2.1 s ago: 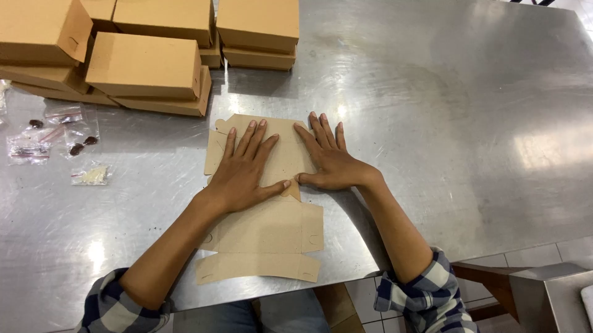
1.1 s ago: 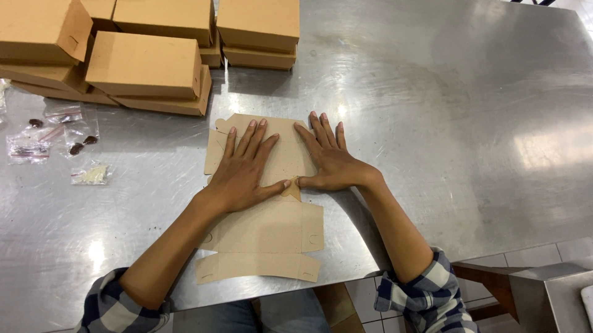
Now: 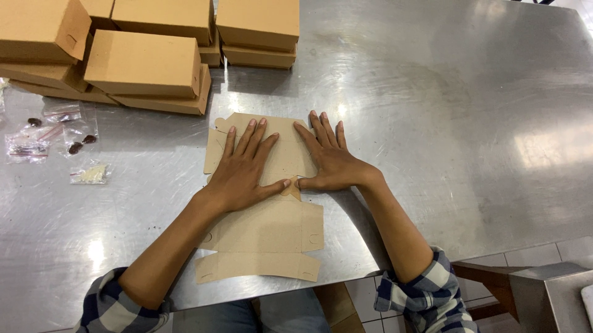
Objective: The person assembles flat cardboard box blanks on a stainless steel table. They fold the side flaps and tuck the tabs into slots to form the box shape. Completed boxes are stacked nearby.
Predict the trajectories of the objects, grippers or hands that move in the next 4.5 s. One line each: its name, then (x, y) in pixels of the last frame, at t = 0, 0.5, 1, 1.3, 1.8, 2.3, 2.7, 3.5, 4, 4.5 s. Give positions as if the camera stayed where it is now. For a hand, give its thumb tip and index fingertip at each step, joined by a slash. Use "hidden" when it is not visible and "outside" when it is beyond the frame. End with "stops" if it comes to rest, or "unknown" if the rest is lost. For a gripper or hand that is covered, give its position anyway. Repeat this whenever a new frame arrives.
flat cardboard box blank: (262, 191) (263, 191) (264, 190) (268, 189) (284, 178) stops
left hand: (289, 182)/(277, 138) (291, 184)/(277, 139) (278, 180)/(270, 134) (270, 174)/(271, 142) (229, 147)/(241, 134) (223, 176)/(234, 145) (243, 175)/(236, 142) (252, 176)/(240, 140) (250, 184)/(240, 139) (253, 171)/(239, 139)
right hand: (293, 189)/(296, 126) (294, 166)/(281, 124) (271, 159)/(274, 129) (268, 160)/(271, 128) (287, 146)/(283, 118) (281, 132)/(274, 115) (279, 136)/(273, 116) (262, 177)/(259, 123) (262, 177)/(259, 123) unknown

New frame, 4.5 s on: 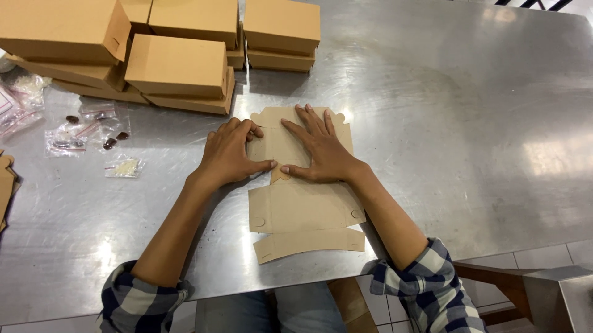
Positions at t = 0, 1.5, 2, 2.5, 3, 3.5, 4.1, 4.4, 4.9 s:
flat cardboard box blank: (303, 178) (303, 178) (303, 178) (303, 177) (303, 177) (303, 177) (303, 178) (303, 178) (306, 154)
left hand: (273, 168)/(259, 138) (272, 176)/(261, 133) (268, 182)/(260, 133) (271, 166)/(258, 133) (270, 179)/(260, 132) (272, 174)/(260, 133) (266, 179)/(278, 161) (266, 178)/(273, 171) (267, 150)/(266, 130)

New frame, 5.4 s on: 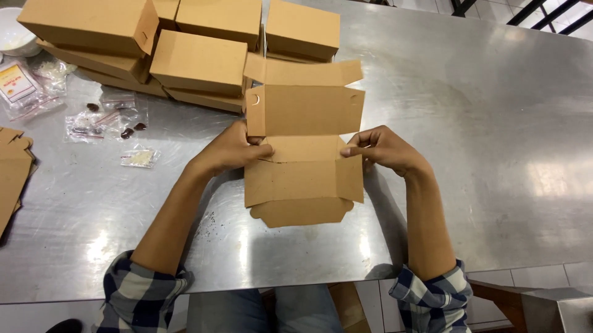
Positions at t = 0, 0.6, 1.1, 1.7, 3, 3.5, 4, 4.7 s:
flat cardboard box blank: (304, 143) (302, 159) stops
left hand: (276, 151)/(266, 147) (310, 184)/(317, 145) (314, 187)/(322, 147) (314, 188)/(321, 157) stops
right hand: (343, 154)/(345, 156) (336, 152)/(336, 154) (325, 160)/(326, 147) (327, 158)/(327, 138) (326, 165)/(329, 136) (328, 152)/(330, 135) (328, 151)/(330, 135) (326, 167)/(328, 135)

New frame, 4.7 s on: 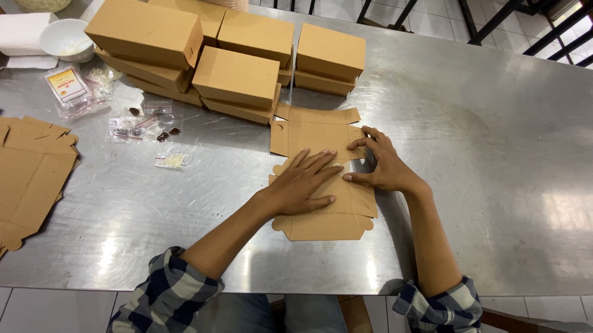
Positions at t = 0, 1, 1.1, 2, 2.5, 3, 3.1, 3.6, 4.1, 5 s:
left hand: (334, 200)/(342, 171) (269, 174)/(271, 161) (271, 176)/(272, 161) (290, 181)/(289, 157) (298, 172)/(297, 154) (290, 162)/(290, 148) (292, 168)/(291, 150) (292, 178)/(293, 153) (290, 169)/(291, 150) (285, 157)/(289, 147)
right hand: (345, 181)/(349, 150) (332, 165)/(318, 154) (324, 168)/(311, 154) (308, 176)/(308, 152) (311, 175)/(309, 156) (311, 180)/(304, 168) stops

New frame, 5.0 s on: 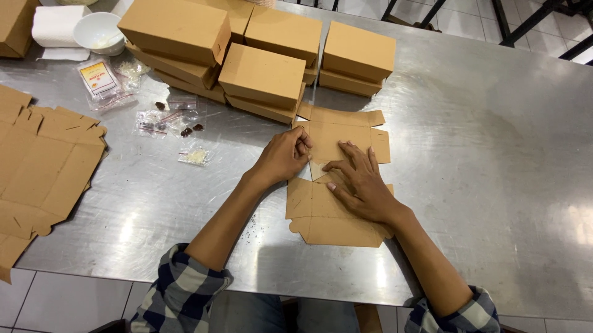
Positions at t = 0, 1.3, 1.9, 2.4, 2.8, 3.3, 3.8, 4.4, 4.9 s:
flat cardboard box blank: (339, 174) (338, 174) (338, 175) (339, 175) (339, 175) (340, 175) (350, 172) (363, 148) (317, 209)
left hand: (305, 158)/(309, 148) (309, 164)/(311, 149) (310, 173)/(312, 152) (311, 180)/(315, 157) (311, 181)/(314, 157) (304, 172)/(313, 162) (318, 170)/(323, 161) (315, 149)/(312, 133) (280, 204)/(273, 178)
right hand: (327, 184)/(323, 170) (328, 184)/(324, 170) (327, 184)/(325, 170) (329, 184)/(325, 168) (328, 184)/(325, 168) (362, 165)/(345, 160) (388, 179)/(381, 171) (394, 170)/(389, 166) (363, 189)/(356, 187)

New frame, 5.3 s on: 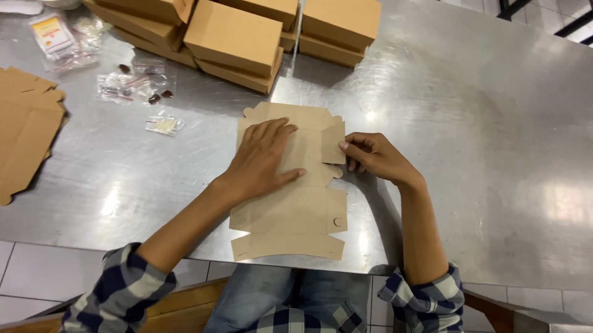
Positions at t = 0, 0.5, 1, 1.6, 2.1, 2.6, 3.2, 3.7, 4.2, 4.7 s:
left hand: (298, 172)/(295, 130) (317, 187)/(318, 125) (315, 187)/(314, 133) stops
right hand: (342, 146)/(336, 150) (326, 153)/(325, 139) (320, 159)/(328, 114) (325, 137)/(332, 117) (322, 152)/(328, 116) (319, 163)/(326, 115) (325, 137)/(333, 114) (325, 145)/(331, 115) (321, 162)/(326, 116) (321, 152)/(329, 114)

